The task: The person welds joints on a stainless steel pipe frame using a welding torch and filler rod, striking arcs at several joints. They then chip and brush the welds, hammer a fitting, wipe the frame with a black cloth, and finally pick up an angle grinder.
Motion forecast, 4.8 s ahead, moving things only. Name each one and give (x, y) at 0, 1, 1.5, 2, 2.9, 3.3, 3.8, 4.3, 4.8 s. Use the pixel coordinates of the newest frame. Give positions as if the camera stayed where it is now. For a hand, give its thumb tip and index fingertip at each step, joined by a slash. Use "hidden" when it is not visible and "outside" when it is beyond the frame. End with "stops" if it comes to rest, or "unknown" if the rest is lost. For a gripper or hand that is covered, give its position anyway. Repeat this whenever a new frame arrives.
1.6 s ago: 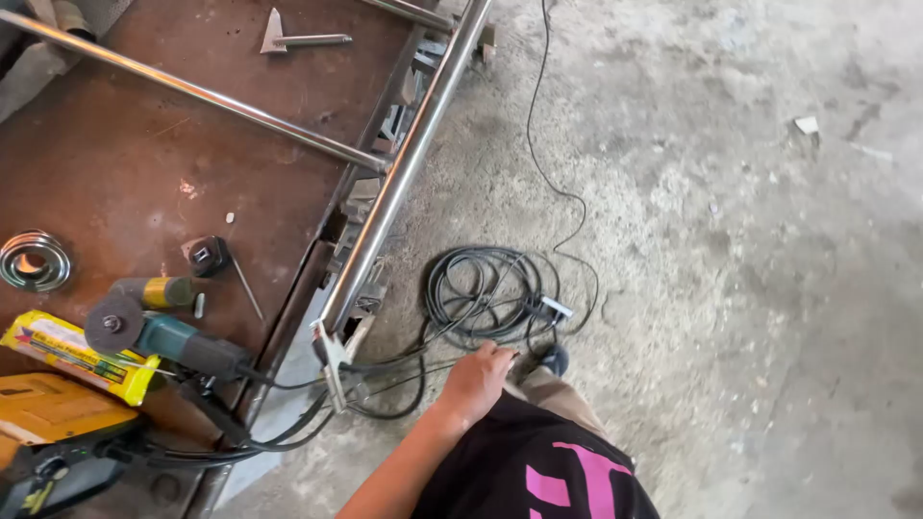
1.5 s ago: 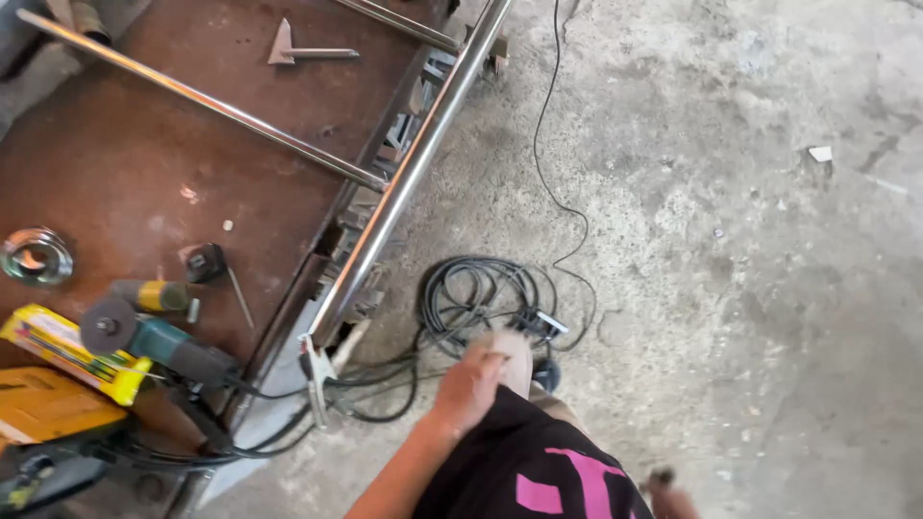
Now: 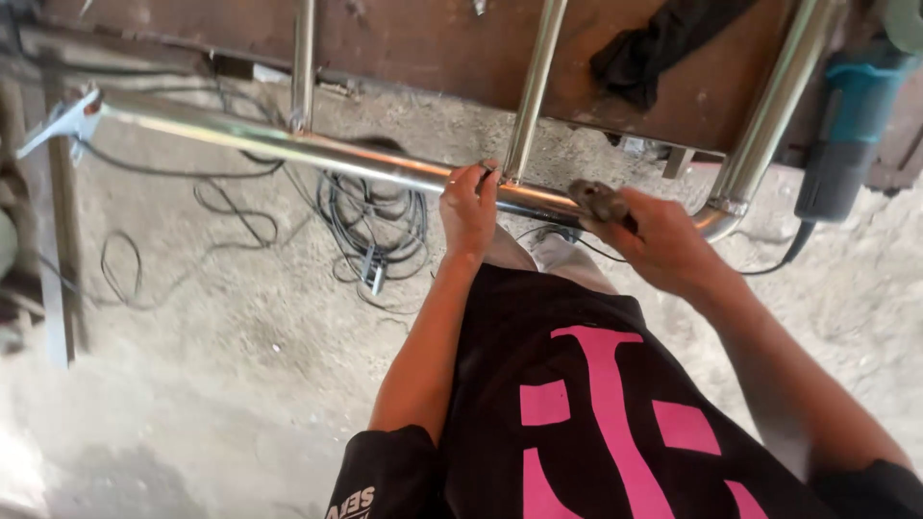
ball-peen hammer with steel handle: (603, 205) (493, 146) (581, 159) (549, 168) (553, 165) (547, 173) (545, 172) (566, 157) (444, 127)
small thin metal punch: (485, 176) (460, 181) (510, 180) (512, 183) (516, 189) (512, 196) (498, 191) (480, 184) (218, 163)
left hand: (502, 172)/(497, 168) (499, 179)/(493, 178) (524, 184)/(523, 176) (523, 187)/(518, 189) (518, 187)/(516, 183) (521, 188)/(516, 191) (519, 187)/(516, 187) (493, 174)/(492, 167) (267, 153)/(275, 153)
right hand: (590, 228)/(610, 223) (484, 170)/(500, 155) (559, 177)/(574, 177) (540, 188)/(552, 166) (540, 186)/(550, 159) (530, 192)/(541, 171) (534, 193)/(544, 174) (547, 180)/(559, 176) (404, 154)/(419, 154)

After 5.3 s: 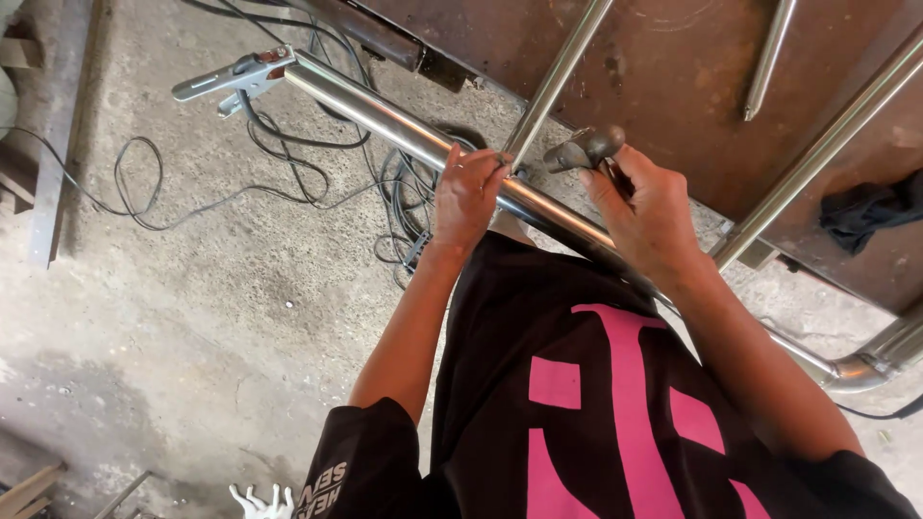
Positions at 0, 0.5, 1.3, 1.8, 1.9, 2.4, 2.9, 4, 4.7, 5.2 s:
ball-peen hammer with steel handle: (597, 156) (535, 164) (711, 49) stops
small thin metal punch: (503, 161) (577, 103) outside outside outside outside hidden hidden hidden hidden
black welding electrode holder with rod: hidden hidden outside outside outside outside outside (669, 186) (637, 204) (616, 204)
left hand: (509, 165)/(509, 162) (513, 173)/(512, 162) (665, 130)/(669, 100) (523, 140)/(513, 128) (454, 117)/(454, 115) outside outside (664, 253)/(637, 233) (594, 257)/(608, 281) (582, 245)/(599, 251)
right hand: (577, 171)/(589, 176) (524, 179)/(534, 151) (728, 100)/(748, 79) (767, 258)/(774, 248) (784, 261)/(781, 253) (718, 250)/(720, 249) (689, 194)/(694, 198) (646, 219)/(635, 230) (645, 216)/(624, 228) (628, 221)/(630, 237)

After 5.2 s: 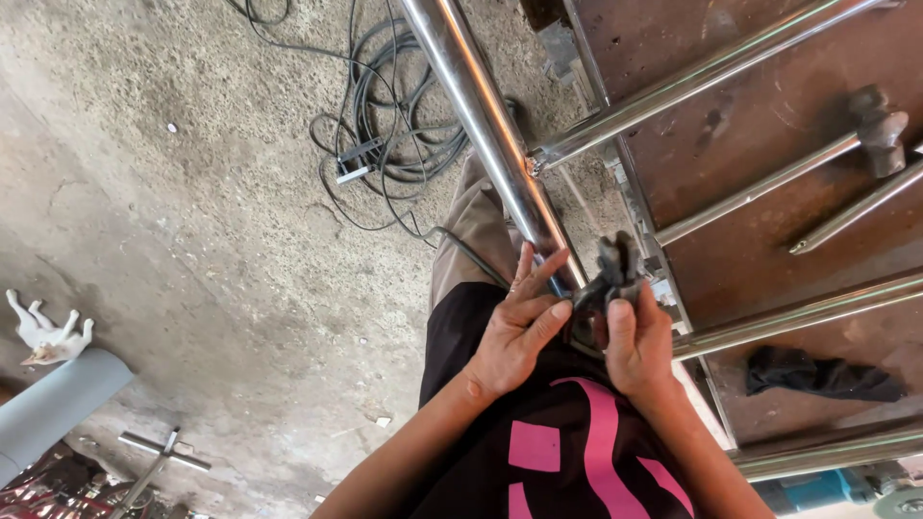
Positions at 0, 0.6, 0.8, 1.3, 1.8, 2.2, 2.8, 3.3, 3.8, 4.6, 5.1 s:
black welding electrode holder with rod: (617, 277) (590, 275) stops
left hand: (566, 308)/(576, 319) (548, 291)/(570, 281) (547, 294)/(567, 281) (546, 292)/(568, 280) (548, 293)/(571, 286) (550, 291)/(573, 278) (551, 296)/(572, 293) (552, 293)/(569, 268) (550, 294)/(569, 279) (555, 289)/(577, 291) (558, 297)/(578, 282)
right hand: (618, 301)/(604, 308) (584, 296)/(592, 298) (580, 300)/(589, 299) (579, 297)/(586, 296) (579, 297)/(589, 297) (583, 298)/(589, 300) (580, 288)/(590, 290) (589, 306)/(593, 303) (585, 300)/(593, 306) (622, 323)/(599, 318) (585, 302)/(589, 305)

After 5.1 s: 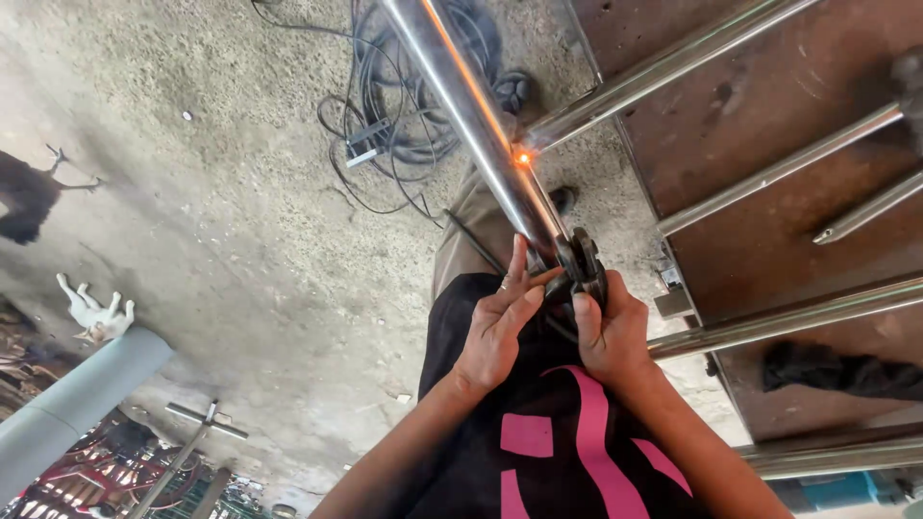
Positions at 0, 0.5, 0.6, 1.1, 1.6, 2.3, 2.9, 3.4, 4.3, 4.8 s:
black welding electrode holder with rod: (584, 270) (581, 267) (582, 267) (652, 322) outside outside outside (692, 511) (651, 450) (650, 448)
black cloth: (842, 372) (842, 372) (842, 372) (842, 372) (863, 363) (502, 127) (525, 152) (504, 215) stops
left hand: (542, 295)/(566, 278) (533, 290)/(558, 271) (537, 302)/(560, 299) (632, 369)/(624, 372) (793, 346)/(794, 341) (471, 75)/(465, 72) (550, 174)/(550, 113) outside/(644, 513) (609, 483)/(611, 427) (604, 476)/(611, 454)
right hand: (577, 297)/(585, 299) (574, 293)/(579, 298) (576, 297)/(581, 249) (642, 363)/(641, 353) outside outside outside outside (646, 486)/(659, 480) (646, 485)/(660, 490)

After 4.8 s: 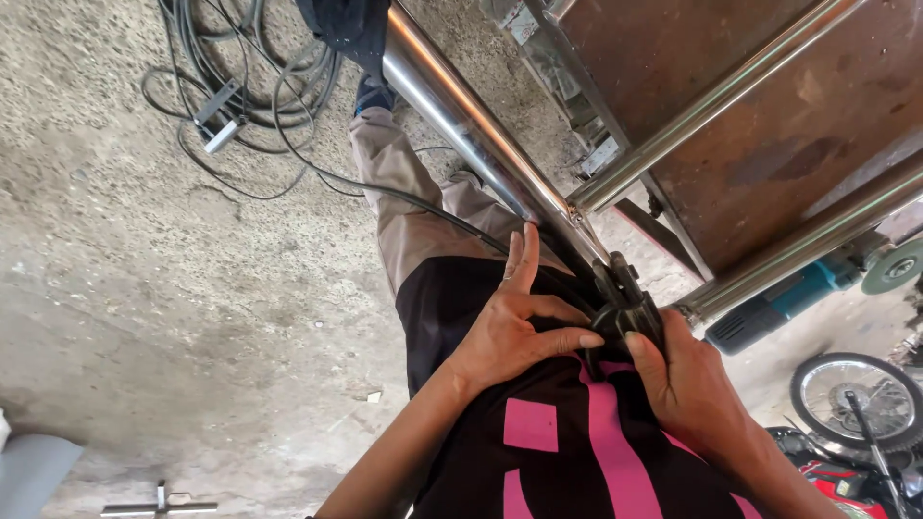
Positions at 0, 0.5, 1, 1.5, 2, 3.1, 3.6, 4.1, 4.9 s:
black welding electrode holder with rod: (625, 303) (633, 302) (628, 302) (630, 302) (630, 302) (656, 308) (648, 320) (664, 314) (693, 358)
left hand: (586, 344)/(586, 319) (591, 345)/(582, 325) (590, 347)/(579, 330) (593, 346)/(582, 329) (594, 344)/(582, 331) (586, 310)/(563, 285) (621, 295)/(549, 191) (606, 236)/(571, 188) outside
right hand: (633, 341)/(648, 344) (643, 343)/(653, 342) (639, 342)/(651, 341) (640, 340)/(652, 345) (642, 342)/(655, 345) (659, 352)/(660, 346) (661, 353)/(650, 349) (664, 346)/(656, 339) (686, 380)/(669, 371)

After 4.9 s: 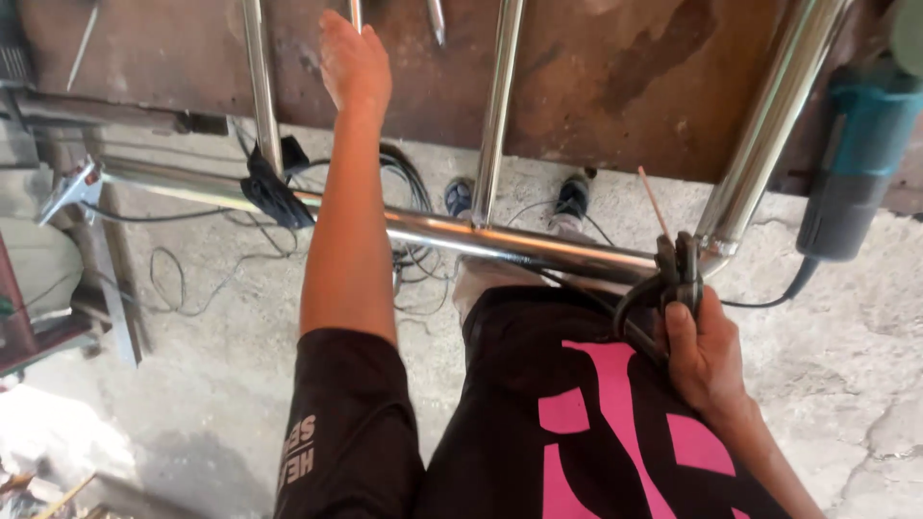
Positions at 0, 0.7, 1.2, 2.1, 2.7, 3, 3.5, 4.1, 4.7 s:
ball-peen hammer with steel handle: (356, 14) (449, 248) (454, 249) (460, 251) (458, 255) (453, 253) (452, 254) (443, 248) hidden
black welding electrode holder with rod: (681, 281) (604, 278) (607, 285) stops
left hand: (364, 29)/(343, 30) (458, 272)/(446, 277) (465, 271)/(454, 277) (471, 272)/(461, 279) (467, 274)/(460, 280) (466, 273)/(461, 279) (468, 272)/(462, 281) (456, 272)/(454, 280) unknown
right hand: (675, 308)/(669, 306) (601, 299)/(616, 298) (603, 304)/(619, 303) (604, 306)/(616, 301) (604, 305)/(615, 300) (598, 307)/(613, 305) (596, 305)/(614, 303) (599, 303)/(614, 299) (603, 311)/(613, 311)

